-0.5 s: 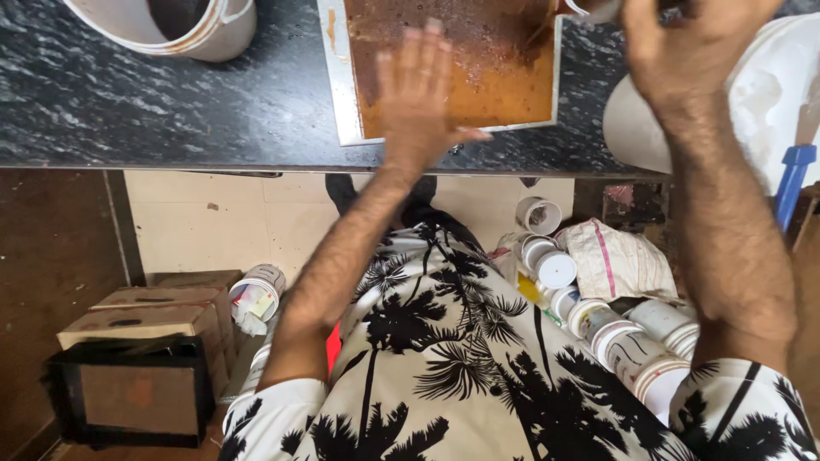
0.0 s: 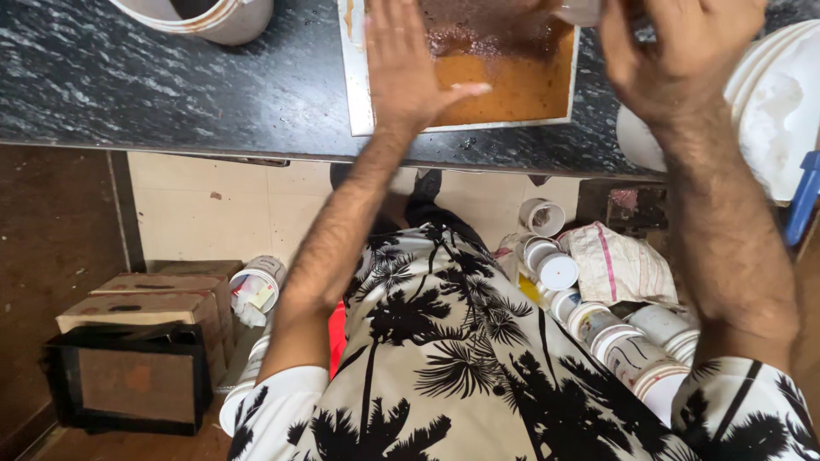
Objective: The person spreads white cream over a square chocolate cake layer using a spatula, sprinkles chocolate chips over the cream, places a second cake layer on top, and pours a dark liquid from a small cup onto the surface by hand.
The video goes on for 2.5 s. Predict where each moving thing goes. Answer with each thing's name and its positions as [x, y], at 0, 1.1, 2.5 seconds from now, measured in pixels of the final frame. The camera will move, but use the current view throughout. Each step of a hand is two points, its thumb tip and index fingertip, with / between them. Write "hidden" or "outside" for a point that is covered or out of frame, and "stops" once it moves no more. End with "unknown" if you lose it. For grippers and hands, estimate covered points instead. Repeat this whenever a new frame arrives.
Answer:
small clear plastic cup: hidden [592, 107] [456, 50]
white tub of dark syrup: [196, 15] [196, 15] outside
left hand: [484, 90]/[405, 3] [458, 130]/[428, 24] [351, 34]/outside

